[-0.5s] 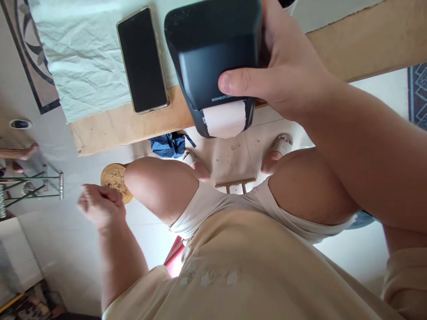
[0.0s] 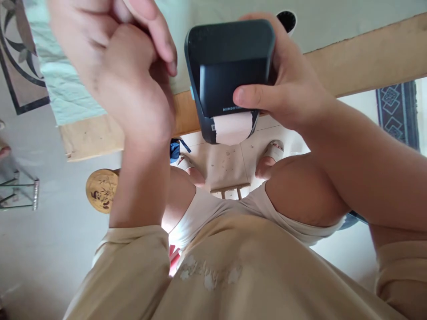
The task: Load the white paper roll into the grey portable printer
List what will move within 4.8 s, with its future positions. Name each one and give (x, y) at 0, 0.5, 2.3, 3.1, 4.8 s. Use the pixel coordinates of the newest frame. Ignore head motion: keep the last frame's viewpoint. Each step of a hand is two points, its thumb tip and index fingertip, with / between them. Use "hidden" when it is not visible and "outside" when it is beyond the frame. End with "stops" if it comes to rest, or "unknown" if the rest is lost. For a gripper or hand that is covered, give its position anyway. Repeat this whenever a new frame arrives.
grey portable printer: (228, 78) (222, 55) (218, 43) (215, 50) (221, 51)
white paper roll with narrow core: (234, 127) (222, 103) (218, 69) hidden outside
left hand: outside/(127, 4) (169, 22)/(213, 19) (183, 33)/(218, 49) (177, 33)/(215, 54) (192, 34)/(217, 52)
right hand: (234, 101)/(234, 38) (229, 68)/(232, 4) unknown

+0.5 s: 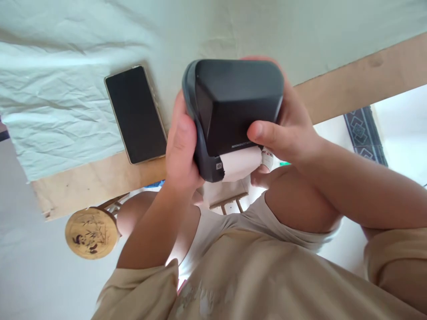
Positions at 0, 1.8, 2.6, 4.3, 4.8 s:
grey portable printer: (232, 116) (226, 104) (221, 105) (227, 106) (223, 106)
white paper roll with narrow core: (240, 163) (228, 127) hidden (296, 49) (296, 49)
white paper roll with wide black core: (276, 81) (276, 81) (276, 81) hidden (232, 119)
left hand: (178, 93)/(218, 83) (191, 99)/(221, 100) (186, 100)/(217, 103) (199, 97)/(220, 103) (198, 102)/(214, 98)
right hand: (246, 134)/(237, 72) (299, 23)/(291, 38) unknown

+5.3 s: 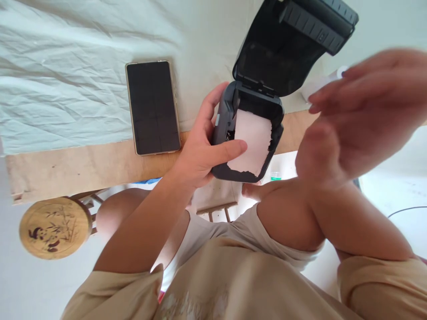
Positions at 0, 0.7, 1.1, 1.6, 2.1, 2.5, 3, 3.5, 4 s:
grey portable printer: (254, 111) (250, 125) (247, 125) (247, 126) (245, 124) (259, 119) (264, 118) (264, 118) (255, 109)
white paper roll with wide black core: (252, 138) (248, 161) (245, 159) (247, 157) (244, 155) (254, 139) (258, 144) (367, 86) (297, 99)
left hand: (251, 136)/(234, 86) (244, 127)/(237, 93) (239, 126)/(236, 102) (215, 103)/(239, 111) (209, 102)/(232, 114) (241, 117)/(246, 118) (253, 124)/(259, 116) (250, 114)/(256, 117) (232, 107)/(250, 112)
right hand: (304, 134)/(316, 102) (279, 132)/(274, 82) (261, 143)/(268, 87) unknown

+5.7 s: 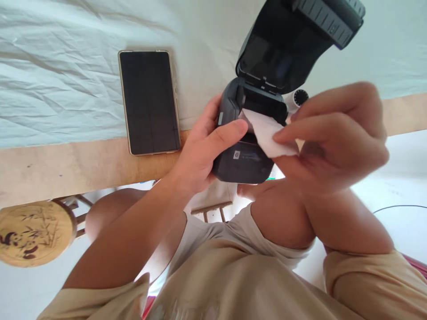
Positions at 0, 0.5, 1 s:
grey portable printer: (254, 111) (260, 115) (258, 126)
white paper roll with narrow core: (267, 131) (258, 142) (251, 172)
left hand: (246, 115)/(246, 103) (255, 145)/(235, 82) (251, 122)/(245, 91)
right hand: (275, 135)/(275, 136) (357, 94)/outside (278, 142)/(289, 84)

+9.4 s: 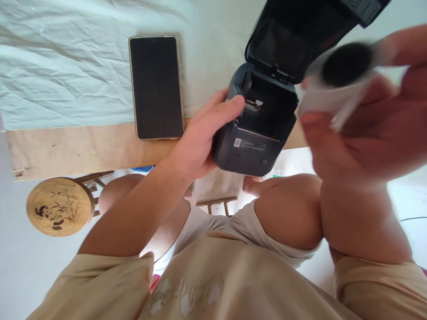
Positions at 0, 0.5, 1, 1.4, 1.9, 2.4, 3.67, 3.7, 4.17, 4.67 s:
grey portable printer: (260, 102) (258, 98) (262, 99) (259, 111) (258, 113) (256, 115) (255, 102) (255, 103) (251, 97) (250, 99)
white paper roll with narrow core: hidden (366, 84) (366, 84) (366, 84) (366, 84) (366, 84) (366, 84) (366, 84) (366, 84) (335, 91)
white paper roll with wide black core: hidden (268, 126) (259, 128) (255, 152) (255, 152) (247, 154) (396, 76) (394, 71) (302, 91) (306, 92)
left hand: (243, 94)/(254, 102) (245, 105)/(251, 91) (253, 131)/(250, 79) (252, 115)/(250, 83) (231, 92)/(257, 100) (217, 87)/(246, 104) (240, 97)/(249, 97) (238, 96)/(248, 98) (228, 95)/(241, 93) (230, 95)/(241, 92)

